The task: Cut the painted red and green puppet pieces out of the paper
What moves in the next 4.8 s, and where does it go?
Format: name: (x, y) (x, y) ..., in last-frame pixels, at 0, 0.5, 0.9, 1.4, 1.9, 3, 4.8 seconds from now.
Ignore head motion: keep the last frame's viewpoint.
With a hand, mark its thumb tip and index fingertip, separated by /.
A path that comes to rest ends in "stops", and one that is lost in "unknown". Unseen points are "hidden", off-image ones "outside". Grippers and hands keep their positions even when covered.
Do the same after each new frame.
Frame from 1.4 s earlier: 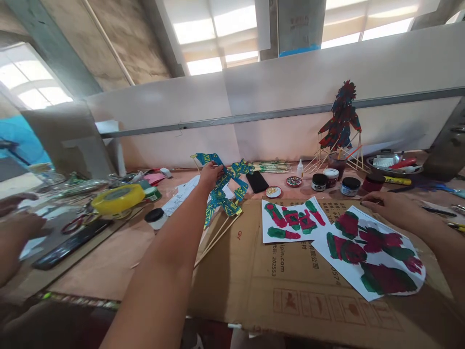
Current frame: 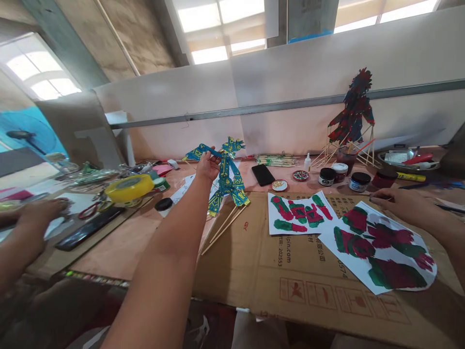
left hand: (206, 149)/(213, 144) (207, 149)/(214, 145) (204, 149)/(212, 143) (205, 147)/(212, 142) (203, 145)/(212, 140) (215, 156)/(220, 148) unknown

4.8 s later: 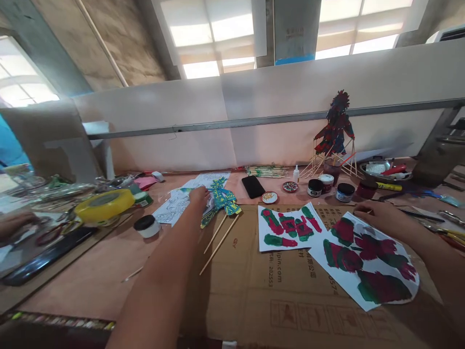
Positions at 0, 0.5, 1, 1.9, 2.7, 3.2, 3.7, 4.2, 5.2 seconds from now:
blue and yellow stick puppet: hidden (217, 190) (219, 193) (224, 198) stops
right hand: (353, 212)/(355, 216) (352, 212)/(354, 217) (353, 207)/(353, 211) (355, 200)/(351, 203) (377, 189)/(368, 190) (372, 203)/(369, 211) unknown

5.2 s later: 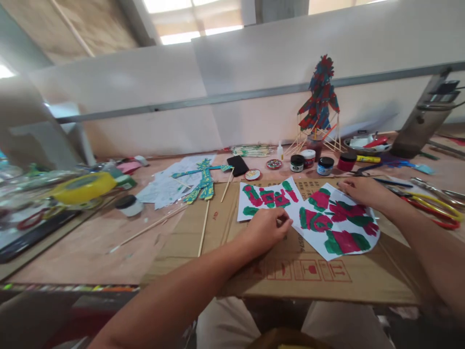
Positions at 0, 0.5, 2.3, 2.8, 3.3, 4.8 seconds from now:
trimmed sheet with red and green painted pieces: (339, 222) (339, 222) (328, 217) (309, 196) (309, 197) hidden
left hand: (290, 222)/(289, 229) (293, 224)/(293, 228) (265, 189)/(269, 188) (266, 184)/(286, 190) (274, 207)/(281, 194) (241, 181)/(242, 180)
right hand: (338, 184)/(341, 192) (341, 184)/(345, 193) (346, 177)/(348, 179) (335, 173)/(336, 172) (332, 173)/(336, 177) unknown

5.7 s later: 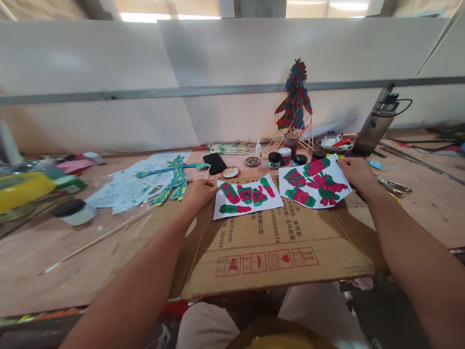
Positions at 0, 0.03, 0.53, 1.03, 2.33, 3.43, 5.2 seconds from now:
rectangular sheet with red and green painted pieces: (247, 197) (247, 197) (245, 197) (246, 196) (248, 198) (252, 205) (248, 200)
left hand: (216, 189)/(213, 191) (216, 190)/(213, 191) (218, 193)/(215, 196) (217, 192)/(215, 189) (215, 190)/(217, 189) (222, 187)/(224, 185) (220, 180)/(223, 177)
right hand: (335, 164)/(335, 171) (336, 164)/(335, 171) (337, 165)/(334, 171) (337, 168)/(336, 172) (272, 214)/(270, 218) (275, 223)/(274, 230) (287, 186)/(281, 177)

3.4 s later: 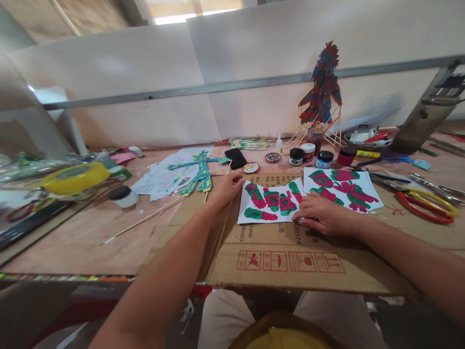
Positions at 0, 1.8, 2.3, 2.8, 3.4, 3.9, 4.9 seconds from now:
rectangular sheet with red and green painted pieces: (272, 202) (268, 196) (262, 197) (277, 194) (272, 195) (280, 198) (282, 195)
left hand: (243, 182)/(245, 180) (242, 175)/(245, 172) (246, 168)/(250, 166) (241, 168)/(244, 166) unknown
right hand: (297, 222)/(295, 229) (311, 185)/(304, 175) (307, 190)/(297, 184) (310, 180)/(294, 190) (304, 192)/(295, 193) (309, 201)/(300, 198) (310, 197)/(302, 197)

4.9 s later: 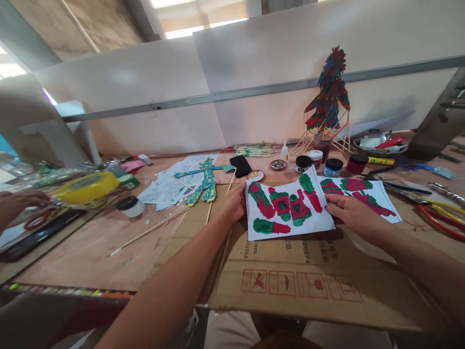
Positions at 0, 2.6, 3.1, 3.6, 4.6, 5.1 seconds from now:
rectangular sheet with red and green painted pieces: (288, 207) hidden (290, 193) (322, 189) stops
red-handled scissors: (432, 212) (436, 208) outside outside outside outside
right hand: (320, 210)/(310, 210) (430, 212)/(443, 207) (447, 209)/(457, 185) (456, 197)/(459, 188) (448, 199)/(444, 189) (440, 199)/(437, 189)

